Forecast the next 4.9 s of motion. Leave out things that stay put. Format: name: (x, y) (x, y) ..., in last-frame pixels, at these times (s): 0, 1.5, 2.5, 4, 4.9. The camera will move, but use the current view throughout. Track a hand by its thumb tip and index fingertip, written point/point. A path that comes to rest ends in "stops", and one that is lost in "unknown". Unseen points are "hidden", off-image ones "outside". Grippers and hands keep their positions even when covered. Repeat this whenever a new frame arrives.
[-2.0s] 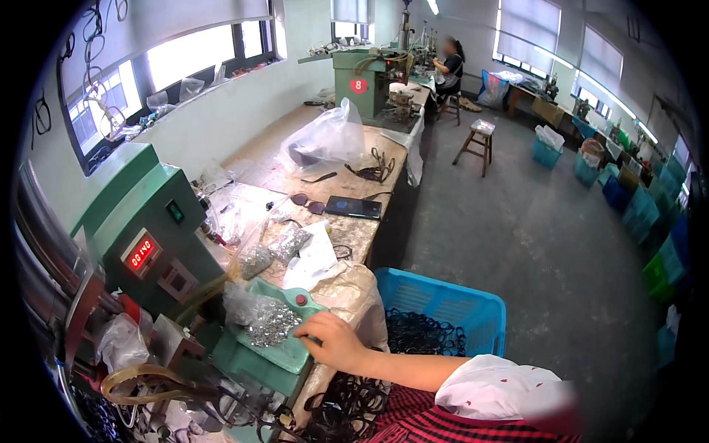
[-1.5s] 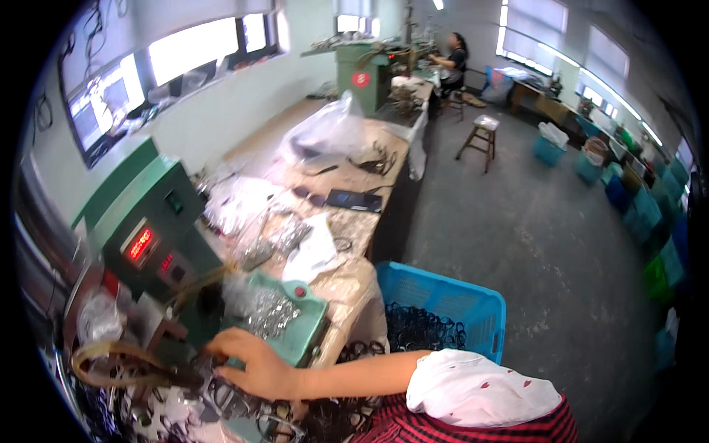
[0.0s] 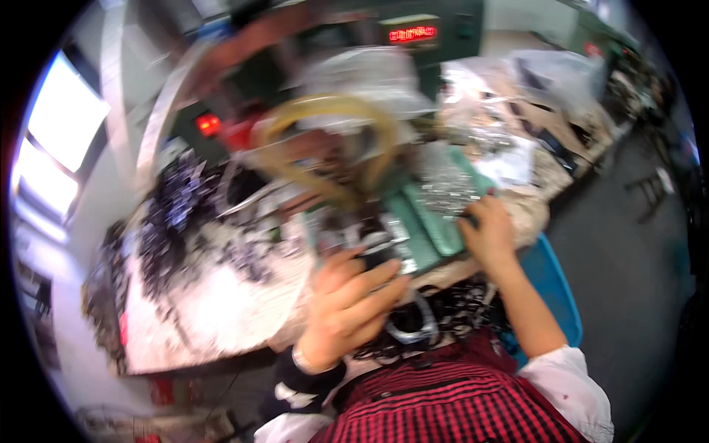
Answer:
black eyeglass frame: (399, 290) (370, 276) hidden hidden hidden
black eyeglass frame: hidden hidden hidden (372, 294) (369, 277)
left hand: (392, 299)/(407, 277) (229, 257)/(227, 247) (297, 251)/(289, 238) (401, 287)/(405, 279) (258, 286)/(261, 281)
right hand: (467, 220)/(473, 216) (378, 217)/(386, 184) (374, 247)/(367, 197) (459, 197)/(461, 190) (460, 206)/(458, 198)

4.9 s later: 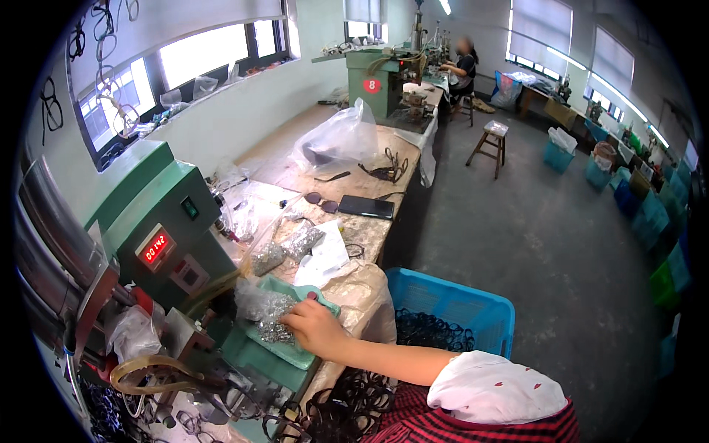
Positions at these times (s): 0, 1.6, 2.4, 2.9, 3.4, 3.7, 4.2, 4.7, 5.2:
black eyeglass frame: hidden (155, 429) (269, 416) (270, 417) (270, 417) (270, 417) hidden hidden hidden
black eyeglass frame: hidden hidden hidden hidden hidden (159, 418) (155, 424) (274, 413) (275, 415)
small black block: hidden (169, 415) (245, 408) (154, 438) (158, 432) (161, 427) (169, 415) (249, 404) (248, 409)
left hand: outside (166, 433)/(158, 424) (277, 421)/(270, 408) (183, 440)/(179, 432) outside (166, 423)/(169, 425) (158, 430)/(151, 421) (280, 418)/(273, 407) (289, 425)/(276, 411)
right hand: (294, 325)/(288, 320) (235, 387)/(224, 358) (309, 335)/(311, 331) (290, 333)/(283, 326) (337, 318)/(336, 312) (251, 357)/(241, 342) (225, 381)/(213, 349) (302, 328)/(290, 321) (301, 335)/(301, 331)

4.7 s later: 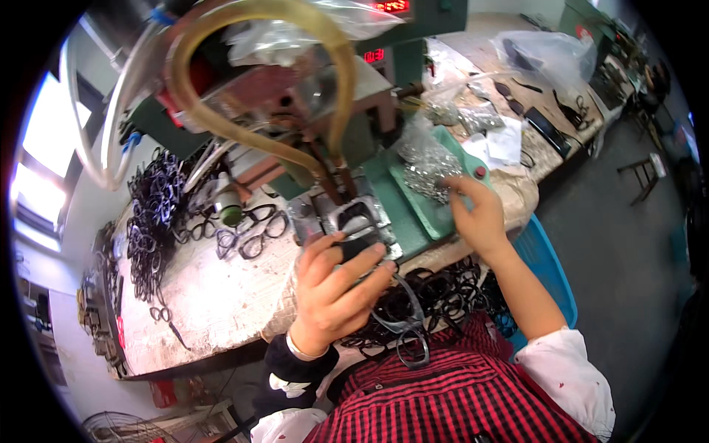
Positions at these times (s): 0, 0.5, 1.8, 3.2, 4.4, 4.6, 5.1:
black eyeglass frame: (264, 236) (264, 236) (247, 255) (379, 270) (379, 270) (379, 270) hidden
black eyeglass frame: hidden hidden hidden (228, 236) (246, 262) (217, 279) (379, 275)
small black block: (359, 247) (351, 252) (260, 257) (367, 324) (275, 273) (252, 257) (356, 247)
left hand: (381, 281)/(389, 265) (383, 293)/(389, 271) (251, 259)/(250, 250) (391, 361)/(365, 349) (245, 265)/(249, 266) (219, 297)/(218, 266) (379, 283)/(390, 269)
right hand: (453, 196)/(445, 181) (443, 202)/(446, 198) (369, 202)/(373, 161) (456, 200)/(461, 197) (371, 201)/(380, 160) (358, 204)/(367, 160) (435, 167)/(443, 126)

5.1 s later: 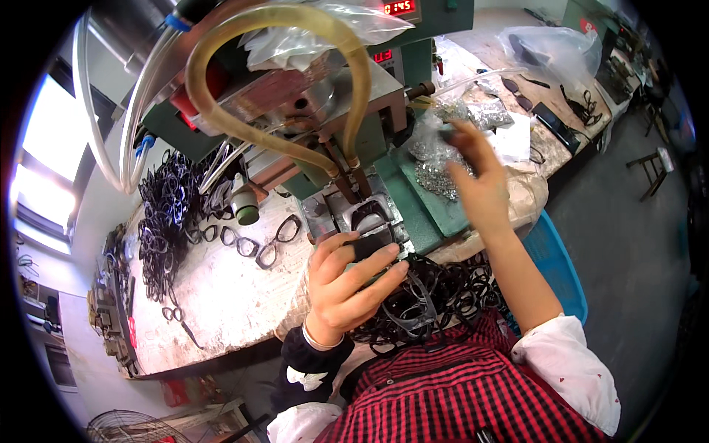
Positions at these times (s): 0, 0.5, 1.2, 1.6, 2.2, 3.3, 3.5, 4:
black eyeglass frame: (278, 241) (278, 241) (278, 241) (248, 241) (226, 239) (391, 265) stops
small black block: (371, 244) (349, 264) hidden hidden hidden (203, 270) hidden hidden
left hand: (393, 279)/(404, 265) (390, 291)/(390, 279) (265, 247)/(265, 246) (246, 236)/(248, 240) (232, 251)/(223, 233) (252, 268)/(239, 258) (228, 225)/(196, 234) (256, 244)/(250, 237)
right hand: (447, 165)/(454, 124) (464, 197)/(470, 194) (505, 209)/(504, 202) (392, 194)/(392, 167) (371, 207)/(374, 171) (467, 193)/(468, 186) (445, 190)/(444, 181) (451, 218)/(447, 204)

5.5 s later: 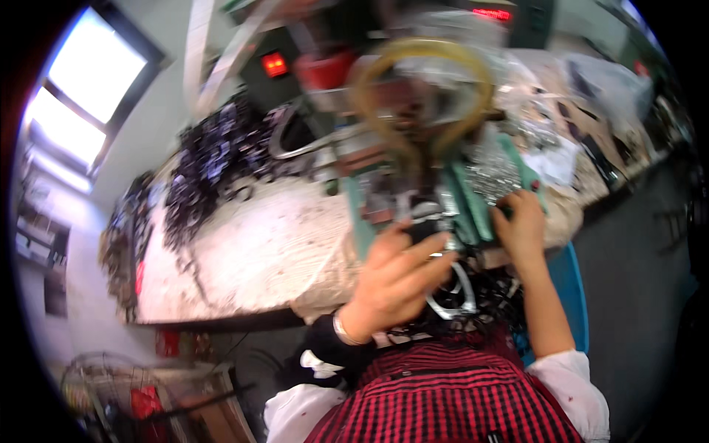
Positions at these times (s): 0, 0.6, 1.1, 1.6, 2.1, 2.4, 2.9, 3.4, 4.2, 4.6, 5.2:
black eyeglass frame: hidden hidden (288, 219) (283, 259) (441, 260) (442, 259) (441, 258) (441, 258) (441, 258) hidden hidden
black eyeglass frame: hidden hidden hidden hidden (282, 222) (282, 222) (282, 222) (291, 219) (283, 224) (300, 187) (439, 262)
bunch of black eyeglass frames: hidden (291, 140) (274, 188) stops
small black block: (424, 231) hidden hidden (352, 226) hidden hidden hidden hidden hidden (342, 187) (424, 234)
left hand: (439, 273)/(448, 256) (317, 148)/(308, 138) (299, 218)/(299, 206) (260, 246)/(305, 224) (444, 238)/(460, 264) (444, 236)/(462, 263) (354, 296)/(365, 295) (276, 220)/(277, 210) (274, 228)/(279, 216) (305, 200)/(296, 183) (432, 271)/(453, 255)
right hand: (496, 211)/(503, 207) (517, 207)/(517, 200) (504, 222)/(505, 213) (437, 193)/(448, 155) (497, 208)/(491, 190) (522, 203)/(519, 188) (516, 212)/(521, 211) (505, 215)/(508, 210) (472, 188)/(471, 176) (431, 195)/(448, 153) (483, 179)/(489, 143)

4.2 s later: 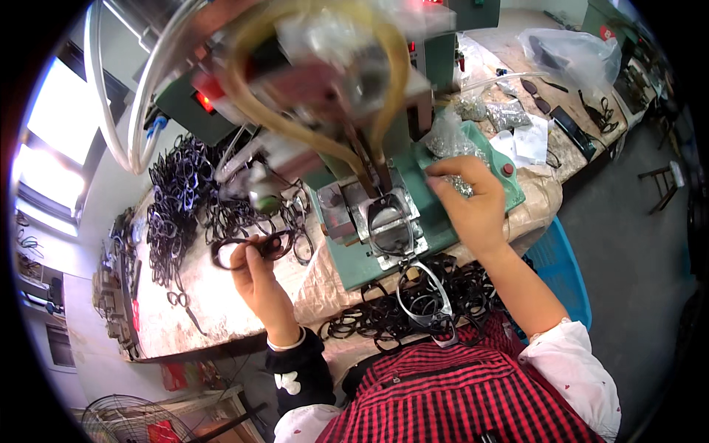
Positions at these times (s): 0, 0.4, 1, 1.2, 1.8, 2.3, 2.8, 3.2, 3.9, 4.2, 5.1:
black eyeglass frame: (255, 248) (248, 217) (407, 267) (411, 263) (411, 261) (411, 261) (411, 261) hidden hidden hidden hidden
black eyeglass frame: hidden hidden (274, 252) (274, 252) (274, 252) (252, 245) (253, 234) (231, 223) (248, 228) (253, 219) (409, 265)
small black block: hidden (289, 210) (389, 240) (392, 237) (216, 325) (232, 292) (255, 251) (280, 211) (290, 219) (298, 214) (387, 240)
left hand: (247, 253)/(250, 240) (256, 229)/(245, 213) (404, 276)/(421, 259) (411, 271)/(421, 255) (258, 325)/(260, 322) (252, 242)/(252, 235) (251, 229)/(247, 227) (240, 230)/(238, 203) (251, 234)/(249, 217) (275, 226)/(270, 214) (405, 276)/(419, 260)
right hand: (436, 184)/(433, 172) (391, 200)/(405, 153) (446, 173)/(448, 135) (492, 181)/(495, 167) (474, 176)/(474, 166) (523, 210)/(525, 202) (406, 191)/(410, 158) (385, 198)/(392, 160) (385, 202)/(402, 158) (400, 211)/(414, 157) (474, 197)/(478, 194)

